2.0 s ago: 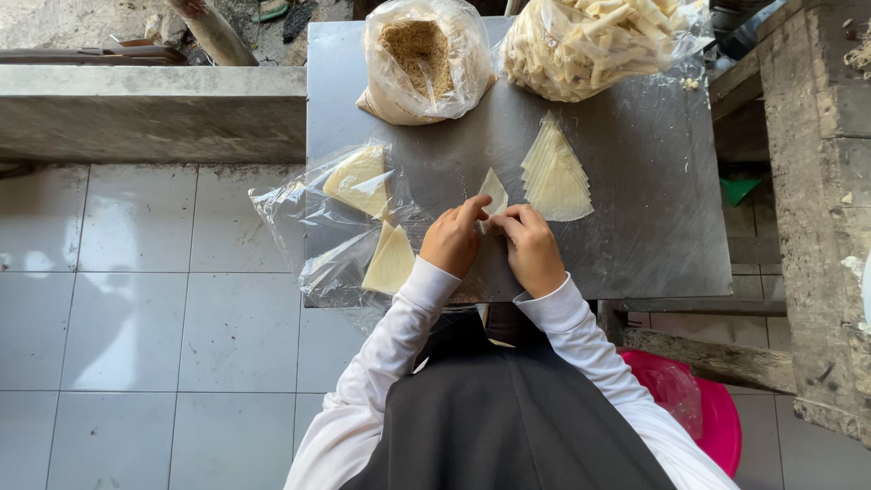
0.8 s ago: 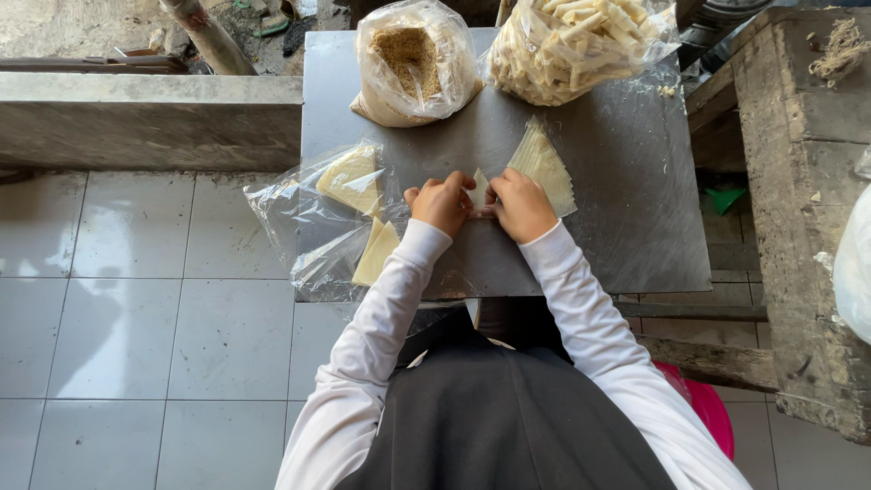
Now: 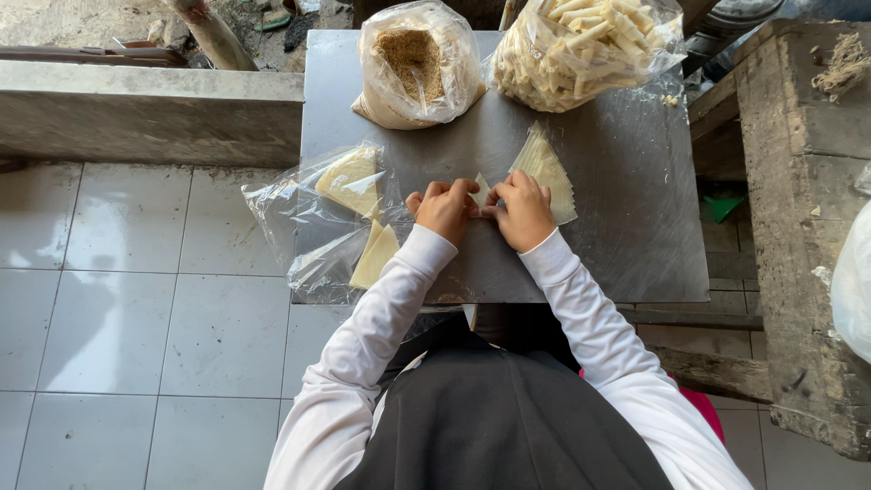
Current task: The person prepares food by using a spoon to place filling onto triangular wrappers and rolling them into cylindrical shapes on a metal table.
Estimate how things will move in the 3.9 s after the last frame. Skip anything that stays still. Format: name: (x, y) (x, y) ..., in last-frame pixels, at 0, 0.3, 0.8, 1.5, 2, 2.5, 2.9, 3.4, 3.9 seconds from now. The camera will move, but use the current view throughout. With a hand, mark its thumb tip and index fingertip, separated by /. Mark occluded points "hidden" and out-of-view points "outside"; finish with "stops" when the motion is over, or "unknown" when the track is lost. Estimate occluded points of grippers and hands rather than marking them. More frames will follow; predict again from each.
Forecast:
triangular pastry wrapper: (480, 197) (482, 199) (482, 202) (480, 197) (470, 183) (477, 185) outside hidden hidden
clear plastic sheet with wrapper stacks: (338, 227) (338, 227) (338, 227) (338, 227) (338, 227) (349, 227) (359, 236) (375, 228) (365, 228)
left hand: (474, 205)/(475, 188) (472, 208)/(473, 197) (468, 209)/(472, 194) (472, 206)/(460, 185) (443, 174)/(442, 159) (296, 186)/(243, 177) (307, 224)/(265, 214) (340, 197)/(295, 176) (286, 212)/(236, 198)
right hand: (484, 212)/(491, 205) (489, 210)/(493, 204) (491, 214)/(493, 208) (488, 199)/(495, 196) (475, 181)/(484, 166) (483, 186)/(481, 178) (696, 10)/(713, 19) (457, 135)/(459, 99) (421, 84)/(424, 78)

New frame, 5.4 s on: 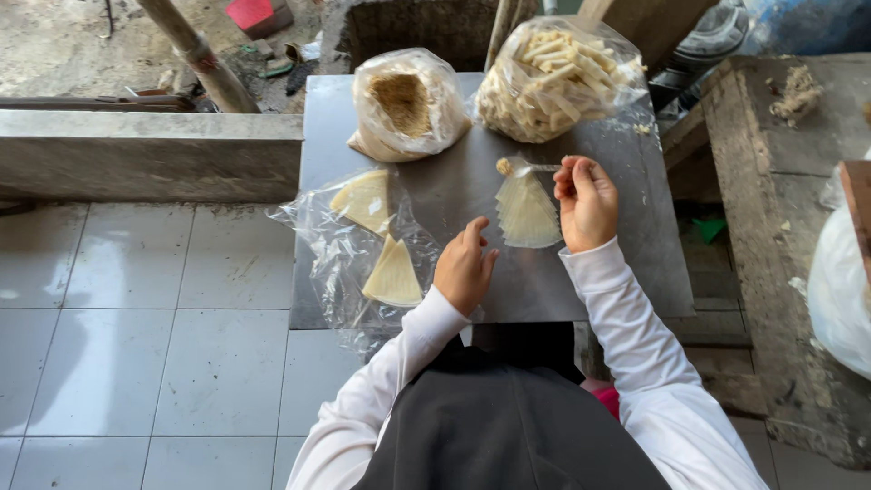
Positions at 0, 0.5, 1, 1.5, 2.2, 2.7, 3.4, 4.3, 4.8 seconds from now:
small clear plastic spoon: (525, 167) (551, 224) (558, 233) (514, 146) (411, 124) stops
left hand: (494, 253)/(484, 221) (511, 249)/(500, 214) (510, 244)/(503, 215) (512, 245)/(501, 212) (521, 240)/(521, 210) (532, 230)/(534, 209) (529, 232)/(531, 212) (521, 239)/(535, 211) (530, 233)/(540, 211)
right hand: (582, 162)/(568, 163) (591, 214)/(578, 216) (599, 230)/(591, 229) (573, 146)/(559, 139) (563, 199)/(566, 184) (556, 243)/(563, 238) (558, 242)/(566, 241) (548, 242)/(541, 231) (542, 244)/(544, 234)

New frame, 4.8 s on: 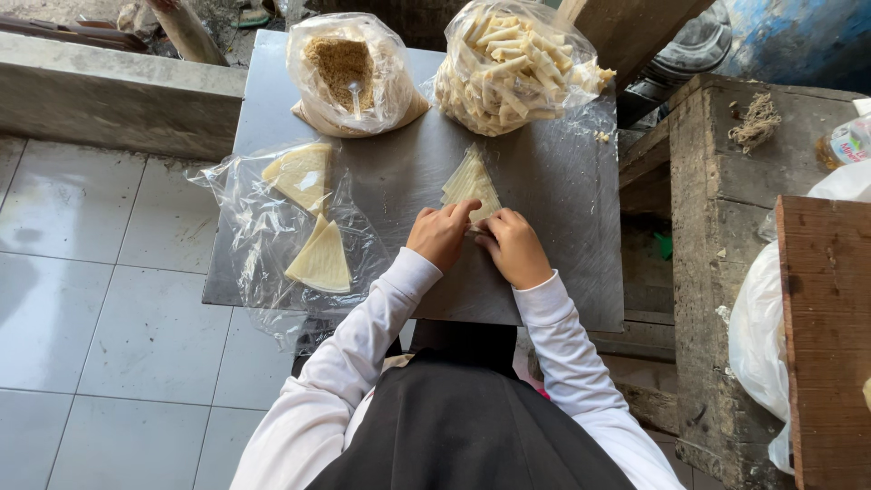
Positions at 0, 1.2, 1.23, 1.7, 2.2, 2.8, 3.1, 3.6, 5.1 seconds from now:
triangular pastry wrapper: (478, 215) (473, 207) (472, 207) (470, 205) (470, 204) (473, 210) (469, 215) (460, 211) hidden
left hand: (466, 224)/(477, 203) (466, 214)/(467, 193) (465, 214)/(467, 192) (457, 211)/(463, 188) (457, 209)/(463, 188) (461, 215)/(467, 194) (464, 216)/(449, 186) (440, 210)/(415, 170) (438, 232)/(427, 203)
right hand: (478, 237)/(481, 227) (481, 215)/(481, 210) (480, 216)/(481, 210) (478, 219)/(485, 209) (479, 216)/(482, 206) (480, 217)/(484, 208) (475, 215)/(484, 206) (459, 217)/(466, 206) (343, 65)/(348, 73)

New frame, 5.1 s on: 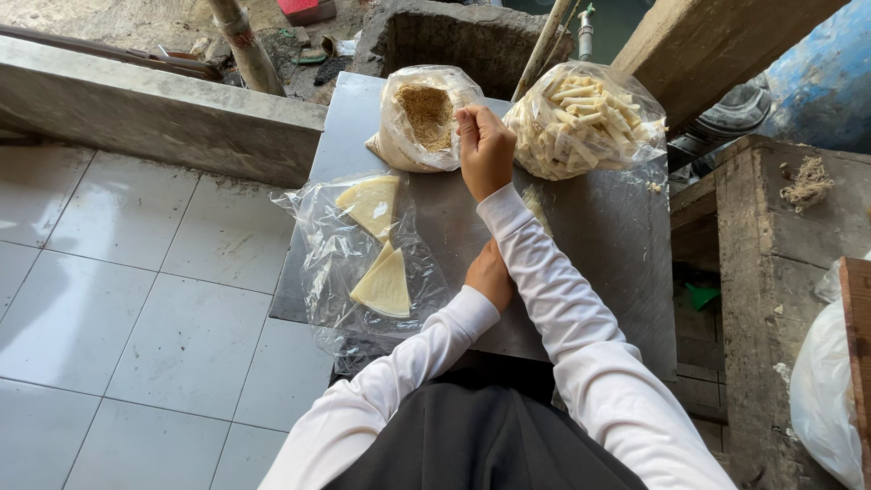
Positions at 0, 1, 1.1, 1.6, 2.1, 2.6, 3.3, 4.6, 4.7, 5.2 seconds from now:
small clear plastic spoon: (449, 127) (455, 132) (466, 139) (549, 251) (535, 278) (538, 287) (532, 185) (457, 112) stops
left hand: (515, 268)/(506, 239) (508, 261)/(494, 227) (506, 265)/(494, 226) (495, 281)/(486, 239) (493, 286)/(485, 244) (494, 286)/(485, 244) (494, 281)/(492, 245) (510, 280)/(506, 239) stops
right hand: (461, 110)/(461, 117) (514, 131)/(498, 136) (528, 142)/(511, 145) (606, 252)/(592, 252) (580, 276)/(568, 275) (582, 294)/(574, 291) (582, 209)/(573, 199) (542, 287)/(545, 284) (543, 283)/(545, 282) (524, 281)/(522, 273)

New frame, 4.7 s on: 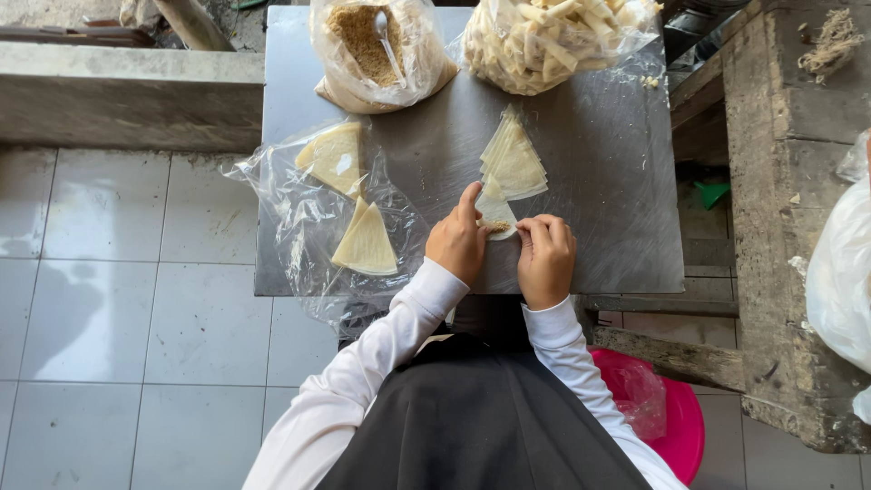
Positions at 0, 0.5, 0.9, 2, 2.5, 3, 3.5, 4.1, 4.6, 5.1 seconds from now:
triangular pastry wrapper: (497, 219) (489, 209) (490, 214) (494, 226) (488, 218) (487, 214) (489, 219) (489, 226) (479, 203) (559, 49)
left hand: (486, 230)/(475, 185) (483, 230)/(474, 185) (476, 229)/(474, 187) (486, 227)/(485, 203) (480, 221)/(473, 194) (484, 220)/(471, 196) (483, 224)/(480, 204) (479, 234)/(475, 210) (457, 186)/(444, 146) (471, 191)/(463, 159)
right hand: (520, 226)/(522, 224) (499, 228)/(495, 220) (498, 232)/(494, 224) (494, 229)/(502, 222) (492, 220)/(500, 216) (491, 222)/(500, 216) (494, 225)/(501, 220) (495, 232)/(503, 227) (483, 175)/(497, 167) (585, 51)/(577, 57)

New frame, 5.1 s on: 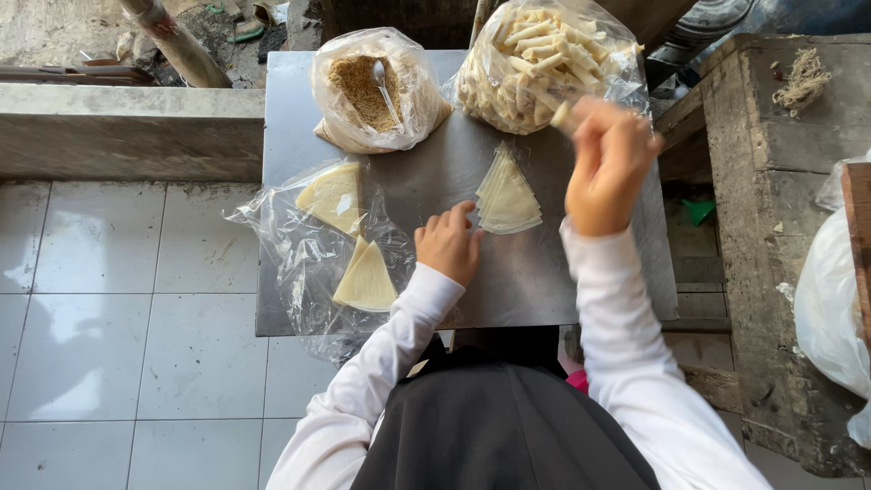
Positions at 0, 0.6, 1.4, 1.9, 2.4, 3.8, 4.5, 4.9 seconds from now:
small clear plastic spoon: (384, 87) (384, 87) (392, 103) (384, 79) (387, 102) (417, 100) (507, 178) (537, 211)
left hand: (478, 233)/(470, 203) (493, 230)/(485, 219) (499, 228)/(488, 221) (497, 229)/(490, 219) (498, 226)/(488, 221) (501, 231)/(493, 223) (495, 228)/(486, 197) (492, 225)/(486, 196)
right hand: (589, 119)/(580, 122) (415, 138)/(391, 113) (409, 129)/(402, 127) (395, 92)/(381, 81) (384, 98)/(384, 92) (437, 86)/(432, 84) (561, 179)/(552, 172) (579, 208)/(571, 205)

